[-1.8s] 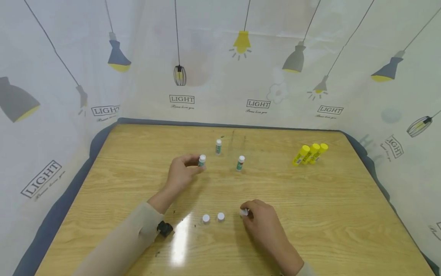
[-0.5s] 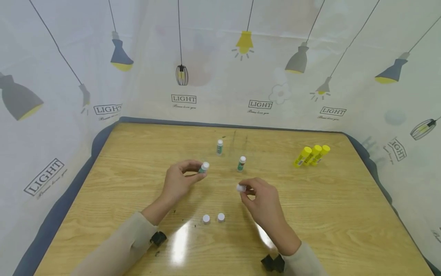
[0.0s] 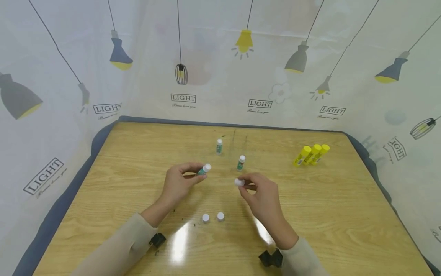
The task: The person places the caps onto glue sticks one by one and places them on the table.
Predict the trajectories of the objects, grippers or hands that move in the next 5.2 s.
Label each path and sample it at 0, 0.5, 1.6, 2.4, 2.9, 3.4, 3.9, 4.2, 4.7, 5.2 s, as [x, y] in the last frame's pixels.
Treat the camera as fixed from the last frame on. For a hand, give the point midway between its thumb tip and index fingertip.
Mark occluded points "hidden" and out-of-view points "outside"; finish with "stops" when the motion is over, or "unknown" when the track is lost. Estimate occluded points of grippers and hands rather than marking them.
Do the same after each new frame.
green and white glue stick: [204, 170] [204, 172] [208, 175] [211, 177] [209, 177] [211, 177] [215, 181] [217, 181] [219, 181] [224, 179]
white glue stick cap: [239, 182] [236, 179] [226, 177] [223, 178] [222, 178] [221, 177] [222, 180] [224, 181] [226, 181] [235, 180]
left hand: [207, 170] [209, 171] [209, 173] [210, 173] [211, 172] [213, 172] [214, 174] [217, 176] stops
right hand: [239, 181] [235, 177] [227, 175] [224, 176] [223, 176] [223, 176] [224, 177] [225, 178] [226, 178] [235, 177]

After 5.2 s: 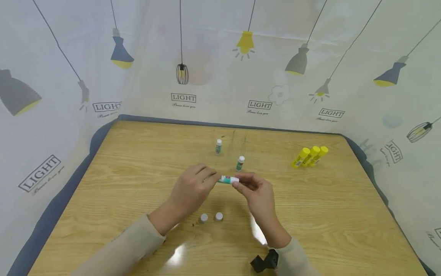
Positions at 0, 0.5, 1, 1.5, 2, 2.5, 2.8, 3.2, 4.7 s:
green and white glue stick: [224, 179] [234, 176] [258, 171] [277, 165] [287, 163] [290, 162] stops
white glue stick cap: [235, 180] [247, 178] [272, 172] [288, 163] [293, 159] [294, 158] [294, 158] hidden [297, 156]
left hand: [219, 174] [213, 171] [209, 171] [209, 173] [208, 174] [208, 176] [207, 177] [206, 176] [206, 173]
right hand: [234, 178] [246, 176] [269, 169] [286, 161] [289, 157] [291, 156] [291, 157] [291, 155] [284, 164]

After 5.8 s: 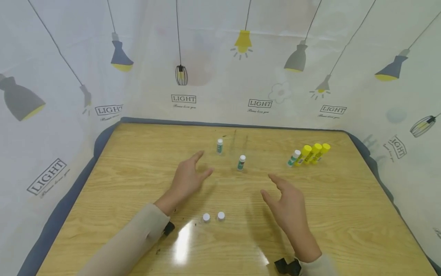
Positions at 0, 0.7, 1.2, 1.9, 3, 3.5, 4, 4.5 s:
green and white glue stick: [220, 146] [220, 146] [220, 146] [220, 146] [219, 145] [218, 144] [217, 144] [209, 150]
left hand: [210, 158] [213, 153] [215, 149] [221, 145] [221, 146] [220, 145] [220, 146] [213, 151]
right hand: [264, 181] [249, 191] [245, 195] [248, 196] [248, 199] [243, 198] [236, 200] [230, 202]

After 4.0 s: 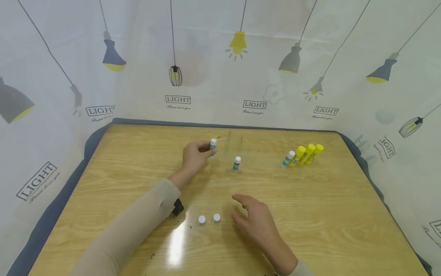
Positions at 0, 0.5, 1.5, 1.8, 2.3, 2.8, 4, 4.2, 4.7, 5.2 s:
green and white glue stick: [213, 146] [204, 152] [195, 165] [196, 168] [196, 168] [199, 174] [205, 178] [206, 179] [207, 182] [208, 183]
white glue stick cap: [217, 219] [217, 219] [217, 218] [217, 219] [218, 215] [221, 205] [226, 185] [227, 183] [226, 181] [224, 181]
left hand: [216, 147] [208, 152] [199, 165] [199, 168] [199, 169] [202, 173] [207, 179] [209, 179] [212, 182] [213, 182]
right hand: [232, 201] [225, 204] [215, 214] [215, 215] [216, 212] [220, 203] [226, 182] [226, 181] stops

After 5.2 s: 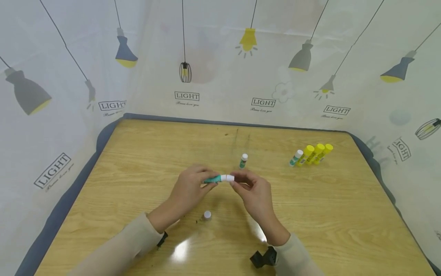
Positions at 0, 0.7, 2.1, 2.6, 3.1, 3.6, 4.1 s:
green and white glue stick: [214, 179] [216, 180] [224, 183] [227, 182] [234, 177] [245, 175] [262, 170]
white glue stick cap: [230, 178] [228, 179] [231, 183] [235, 182] [247, 180] [259, 178] [275, 170]
right hand: [231, 176] [229, 177] [233, 180] [235, 180] [246, 177] [258, 175] [273, 167]

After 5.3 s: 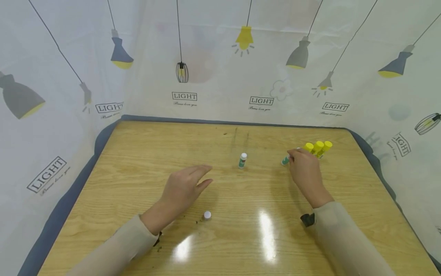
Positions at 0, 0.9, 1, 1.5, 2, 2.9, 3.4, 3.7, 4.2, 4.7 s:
left hand: [213, 173] [211, 175] [211, 175] [210, 174] [209, 175] [207, 177] [208, 182] [210, 186] [212, 193] [214, 202]
right hand: [286, 155] [285, 151] [285, 150] [274, 154] [253, 160] [242, 159] [241, 159] [242, 159] [242, 160] [240, 165]

